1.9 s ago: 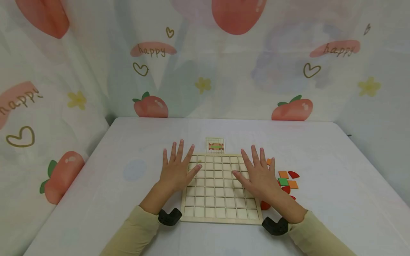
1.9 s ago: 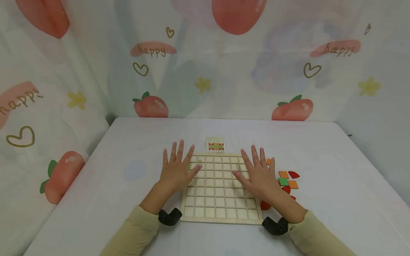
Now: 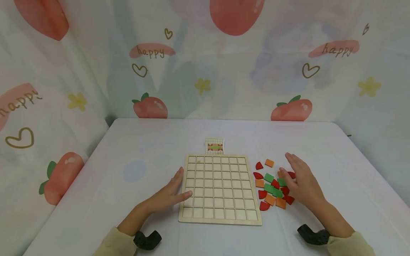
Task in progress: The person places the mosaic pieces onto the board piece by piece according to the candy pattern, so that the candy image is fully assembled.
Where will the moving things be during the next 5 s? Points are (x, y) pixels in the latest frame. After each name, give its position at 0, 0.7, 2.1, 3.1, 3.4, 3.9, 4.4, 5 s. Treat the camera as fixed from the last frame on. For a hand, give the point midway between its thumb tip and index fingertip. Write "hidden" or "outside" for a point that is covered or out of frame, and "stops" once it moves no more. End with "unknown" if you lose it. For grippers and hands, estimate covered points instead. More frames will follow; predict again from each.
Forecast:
red quarter-circle tile: (292, 175) hidden (292, 174) (292, 174) (286, 171) (274, 169) (261, 168) (251, 172)
left hand: (194, 178) (196, 197) (195, 198) unknown
right hand: (288, 162) (298, 167) (299, 174) (298, 172) (293, 170) (281, 167) (269, 167) (258, 171)

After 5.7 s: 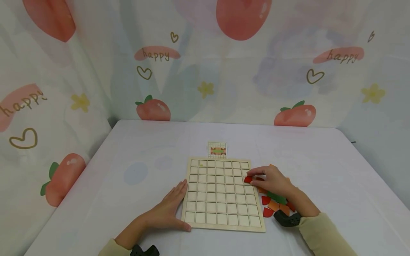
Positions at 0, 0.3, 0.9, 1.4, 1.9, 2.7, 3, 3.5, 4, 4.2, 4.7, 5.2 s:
orange square tile: (273, 168) (273, 168) (273, 168) (273, 168) (273, 168) (273, 168) (273, 168) (272, 168) (273, 169) (273, 169) (268, 171) (262, 176)
right hand: (255, 179) (255, 179) (255, 179) (255, 179) (262, 176) (278, 170) (280, 168) (280, 168) (281, 168) (280, 168) (275, 170) (270, 175)

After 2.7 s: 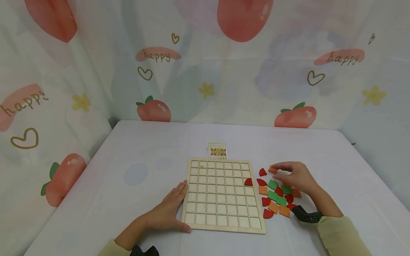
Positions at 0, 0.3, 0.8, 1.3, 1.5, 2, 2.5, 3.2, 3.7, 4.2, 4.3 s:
orange square tile: (273, 170) (273, 169) (273, 170) (273, 170) (273, 170) (268, 172) (262, 177) (259, 181) (256, 183) (252, 186) (251, 187)
right hand: (278, 171) (280, 169) (280, 169) (281, 169) (281, 169) (275, 171) (270, 176) (267, 180) (263, 184) (259, 187) (258, 187)

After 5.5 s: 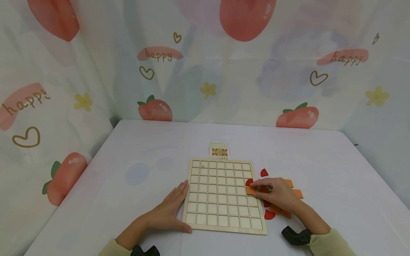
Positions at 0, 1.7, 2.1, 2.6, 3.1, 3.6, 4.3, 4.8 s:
red quarter-circle tile: (264, 173) (264, 173) (264, 172) (264, 171) (264, 170) (263, 172) (263, 179) (261, 187)
right hand: (258, 190) (271, 175) (271, 171) (270, 171) (271, 171) (270, 172) (271, 180) (268, 189)

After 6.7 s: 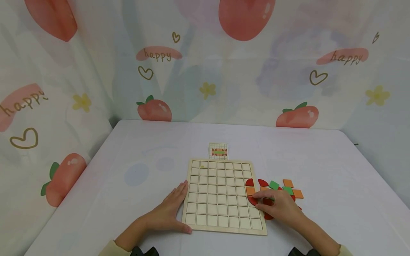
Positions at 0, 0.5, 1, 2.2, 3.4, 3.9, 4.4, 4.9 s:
red quarter-circle tile: (263, 183) (263, 183) (263, 183) (263, 183) (263, 179) (258, 177) (250, 178) (243, 180)
right hand: (260, 201) (260, 202) (261, 201) (269, 180) (267, 178) (262, 176) (254, 177) (246, 179)

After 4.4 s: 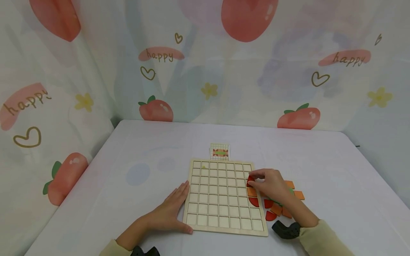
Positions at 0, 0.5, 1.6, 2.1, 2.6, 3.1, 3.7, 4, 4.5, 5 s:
red quarter-circle tile: (251, 178) (244, 181) (241, 182) stops
right hand: (255, 178) (247, 180) (245, 181) (245, 182) (252, 180) (266, 181) (279, 184) (281, 186) (282, 186) (274, 182)

